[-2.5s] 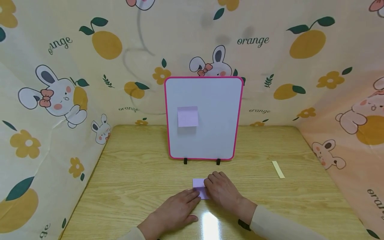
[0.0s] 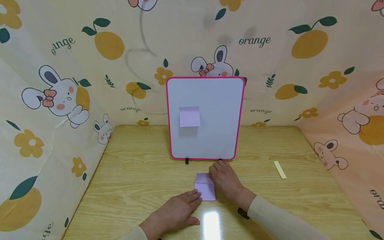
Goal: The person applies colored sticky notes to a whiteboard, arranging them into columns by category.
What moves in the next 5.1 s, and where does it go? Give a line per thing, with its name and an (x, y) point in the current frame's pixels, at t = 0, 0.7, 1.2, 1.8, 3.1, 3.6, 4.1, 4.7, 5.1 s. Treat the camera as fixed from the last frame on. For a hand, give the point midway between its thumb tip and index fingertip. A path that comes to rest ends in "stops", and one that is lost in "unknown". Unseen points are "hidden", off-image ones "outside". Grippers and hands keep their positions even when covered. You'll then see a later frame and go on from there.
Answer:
purple square sticky note: (203, 178) (204, 175) (205, 167) (196, 144) (187, 134) (188, 134) (188, 135) stops
right hand: (214, 174) (214, 171) (216, 163) (206, 149) (197, 139) (197, 139) (196, 139) (195, 142) (196, 143)

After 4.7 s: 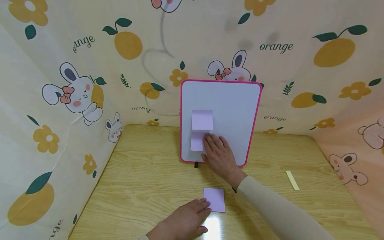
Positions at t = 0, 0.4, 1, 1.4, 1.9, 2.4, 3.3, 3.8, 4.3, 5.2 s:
left hand: (212, 219) (210, 214) (200, 156) (200, 147) (199, 145) (204, 145) (195, 145) (197, 152) (200, 145) (194, 145)

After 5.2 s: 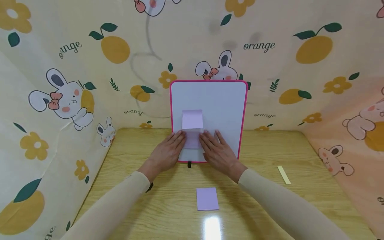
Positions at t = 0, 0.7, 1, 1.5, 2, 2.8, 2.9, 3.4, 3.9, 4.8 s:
purple sticky note pad: (207, 199) (207, 199) (207, 199) (207, 199) (210, 198) (199, 194) (195, 193) (175, 188) (165, 187) (163, 187)
narrow yellow sticky note pad: (284, 175) (284, 175) (284, 175) (284, 175) (283, 175) (282, 174) (280, 174) (260, 175) (236, 179) (219, 188)
left hand: (186, 145) (187, 154) (187, 162) (200, 183) (215, 203) (210, 205) (206, 203) (185, 197) (174, 195) unknown
right hand: (205, 147) (207, 158) (214, 162) (245, 170) (276, 177) (280, 182) (278, 182) (259, 184) (237, 188) (220, 200)

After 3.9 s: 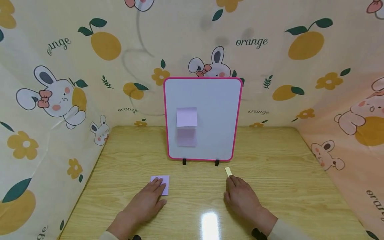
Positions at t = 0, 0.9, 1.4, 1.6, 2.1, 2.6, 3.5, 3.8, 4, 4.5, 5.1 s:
narrow yellow sticky note pad: (230, 175) (213, 184) stops
right hand: (231, 185) (214, 196) (212, 196) (216, 191) (220, 188) (216, 191) (215, 192) (216, 191) (217, 190) (218, 188) (219, 184)

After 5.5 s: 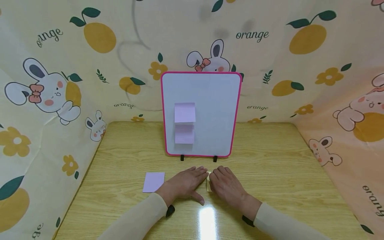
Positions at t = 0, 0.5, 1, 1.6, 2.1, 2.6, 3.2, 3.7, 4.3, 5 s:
narrow yellow sticky note: (209, 175) (209, 174) (208, 175) (210, 174) (212, 168) (216, 157) (221, 120) (219, 110) stops
left hand: (210, 187) (205, 190) (212, 199) (212, 201) stops
right hand: (218, 180) (219, 181) (217, 181) (219, 171) (221, 164) (224, 159) (230, 125) (228, 116) (227, 115) (224, 116)

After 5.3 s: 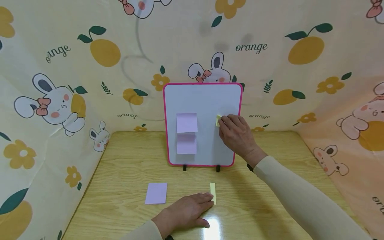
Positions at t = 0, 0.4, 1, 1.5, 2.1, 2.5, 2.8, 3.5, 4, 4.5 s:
right hand: (224, 124) (224, 124) (222, 130) (221, 133) (223, 134) (223, 135) (222, 136) (223, 138) stops

